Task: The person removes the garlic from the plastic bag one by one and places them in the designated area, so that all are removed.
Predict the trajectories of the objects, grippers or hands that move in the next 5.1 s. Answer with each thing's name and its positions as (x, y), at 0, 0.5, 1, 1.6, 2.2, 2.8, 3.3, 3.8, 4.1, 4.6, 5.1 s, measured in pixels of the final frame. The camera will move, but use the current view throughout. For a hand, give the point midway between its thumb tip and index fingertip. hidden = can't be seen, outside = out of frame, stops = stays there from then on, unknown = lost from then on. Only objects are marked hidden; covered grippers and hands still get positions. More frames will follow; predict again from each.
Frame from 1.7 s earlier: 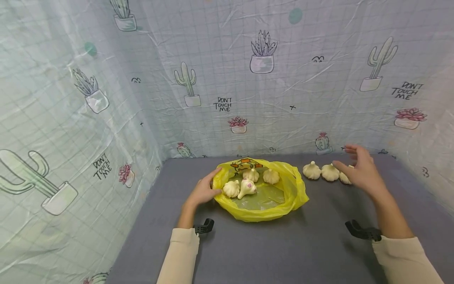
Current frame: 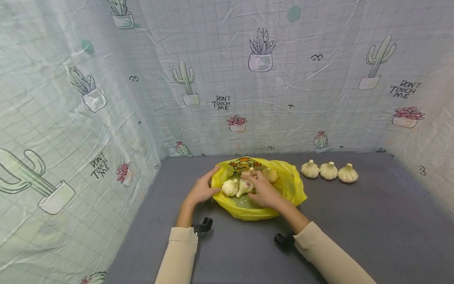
purple-tinged garlic bulb: (245, 186) (249, 188) (251, 189) (254, 188) (268, 186) (285, 178) (298, 170) (311, 165) (315, 165) (317, 171) (316, 180)
right hand: (243, 186) (247, 189) (250, 190) (252, 189) (264, 188) (283, 179) (297, 171) (311, 164) (316, 164) (318, 169) (316, 177)

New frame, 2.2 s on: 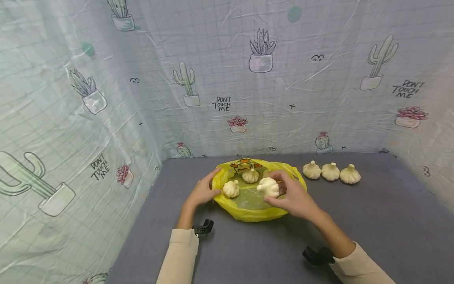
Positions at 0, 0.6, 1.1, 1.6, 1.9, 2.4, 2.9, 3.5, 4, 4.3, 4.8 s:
purple-tinged garlic bulb: (269, 188) (287, 179) (299, 171) (312, 166) (317, 166) (319, 172) (318, 181) stops
right hand: (265, 189) (284, 180) (298, 172) (312, 165) (317, 165) (320, 170) (318, 178) (317, 184) stops

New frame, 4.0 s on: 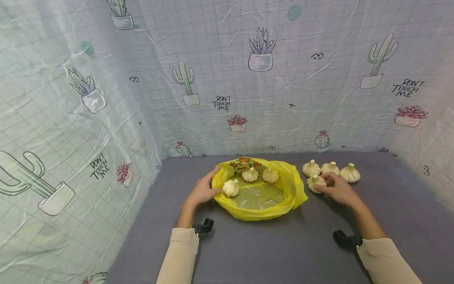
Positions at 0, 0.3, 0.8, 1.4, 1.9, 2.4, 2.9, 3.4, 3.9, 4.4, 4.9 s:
right hand: (317, 182) (317, 182) (319, 183) (317, 172) (285, 180) (251, 189) (236, 187) (230, 187) (227, 188) (229, 190) (232, 189)

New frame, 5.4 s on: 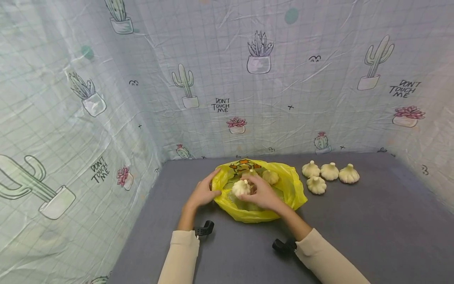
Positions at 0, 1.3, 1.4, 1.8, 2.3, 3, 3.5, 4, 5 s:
white garlic bulb: (241, 189) (263, 192) (266, 190) (282, 179) (303, 168) (325, 164) (333, 165) (338, 170) (336, 182)
right hand: (238, 189) (260, 193) (264, 191) (281, 179) (300, 168) (322, 163) (332, 164) (336, 169) (335, 182)

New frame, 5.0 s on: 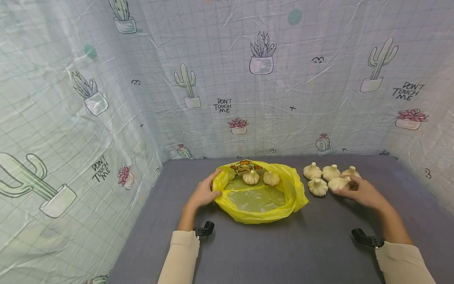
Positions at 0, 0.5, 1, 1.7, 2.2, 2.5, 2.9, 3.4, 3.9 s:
right hand: (337, 184) (336, 187) (336, 187) (336, 188) (337, 187) (339, 187) (343, 181) (325, 169) (279, 184)

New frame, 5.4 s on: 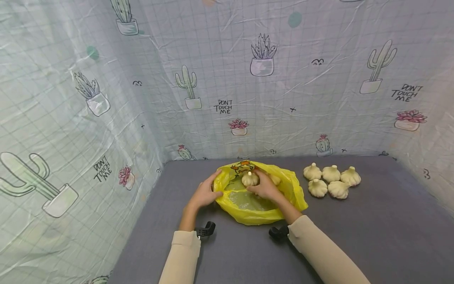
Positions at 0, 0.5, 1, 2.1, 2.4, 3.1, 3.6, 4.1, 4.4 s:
white garlic bulb: (250, 179) (247, 185) (248, 187) (260, 194) (268, 192) (290, 177) (310, 168) (331, 165) (342, 165)
right hand: (247, 179) (245, 185) (247, 188) (260, 196) (267, 193) (293, 178) (313, 169) (335, 164) (345, 164)

